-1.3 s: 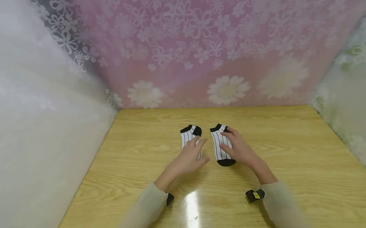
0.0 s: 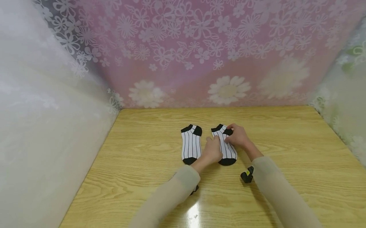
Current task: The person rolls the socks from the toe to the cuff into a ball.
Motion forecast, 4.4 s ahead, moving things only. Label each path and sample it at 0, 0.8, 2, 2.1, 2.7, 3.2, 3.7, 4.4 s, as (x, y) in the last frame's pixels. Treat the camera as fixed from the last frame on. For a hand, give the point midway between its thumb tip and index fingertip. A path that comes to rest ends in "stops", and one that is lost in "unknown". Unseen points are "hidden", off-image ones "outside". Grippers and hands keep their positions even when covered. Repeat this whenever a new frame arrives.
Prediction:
white striped ankle sock with black trim: (225, 145) (224, 142) (214, 141) (212, 141) (190, 143) stops
left hand: (222, 148) (223, 139) (216, 145) (212, 145) (193, 149) (191, 152) stops
right hand: (230, 134) (234, 129) (221, 127) (218, 127) (195, 129) (196, 131) (197, 131) (199, 130)

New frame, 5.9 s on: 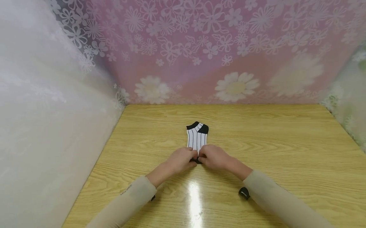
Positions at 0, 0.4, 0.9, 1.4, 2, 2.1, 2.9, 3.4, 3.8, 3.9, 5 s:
white striped ankle sock with black trim: (197, 142) (198, 141) (200, 140) (203, 139) stops
left hand: (199, 162) (200, 161) (201, 161) (199, 157) (200, 157) (198, 155) (200, 157) (200, 156) (200, 154) (200, 153) (203, 150)
right hand: (204, 160) (206, 161) (207, 160) (207, 158) (207, 156) (207, 155) (205, 158) (205, 158) (206, 157) (206, 157) (209, 151)

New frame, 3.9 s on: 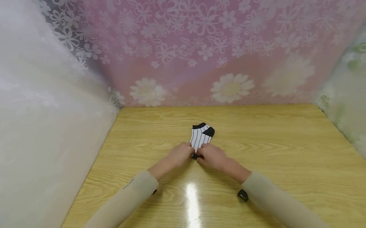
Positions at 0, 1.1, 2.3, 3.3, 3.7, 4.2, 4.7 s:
left hand: (197, 155) (199, 151) (200, 147) (198, 146) (200, 145) (201, 145) (205, 149)
right hand: (203, 159) (206, 153) (206, 149) (207, 149) (210, 149) (210, 149) (213, 152)

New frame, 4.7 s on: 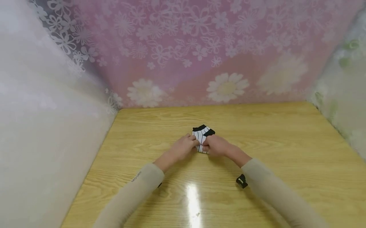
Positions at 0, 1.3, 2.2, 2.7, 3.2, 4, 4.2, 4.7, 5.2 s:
right hand: (209, 151) (209, 147) (209, 146) (212, 145) (211, 146) (211, 145) (212, 144) (212, 146) (210, 143)

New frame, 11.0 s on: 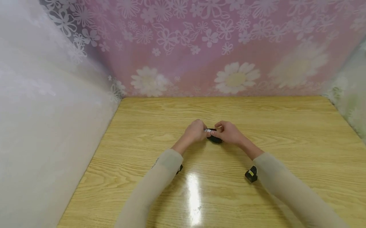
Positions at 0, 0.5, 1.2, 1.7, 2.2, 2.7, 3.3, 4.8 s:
white striped ankle sock with black trim: (212, 135) (212, 135) (208, 136) (214, 131) (225, 121) (224, 122) (227, 126) (226, 128)
white striped ankle sock with black trim: (212, 135) (211, 134) (208, 136) (214, 131) (224, 121) (224, 122) (226, 126) (225, 128)
left hand: (212, 136) (211, 134) (211, 135) (215, 130) (225, 123) (229, 119) (231, 124) (228, 126)
right hand: (217, 130) (216, 132) (215, 140) (222, 136) (231, 126) (231, 130) (237, 126) (234, 130)

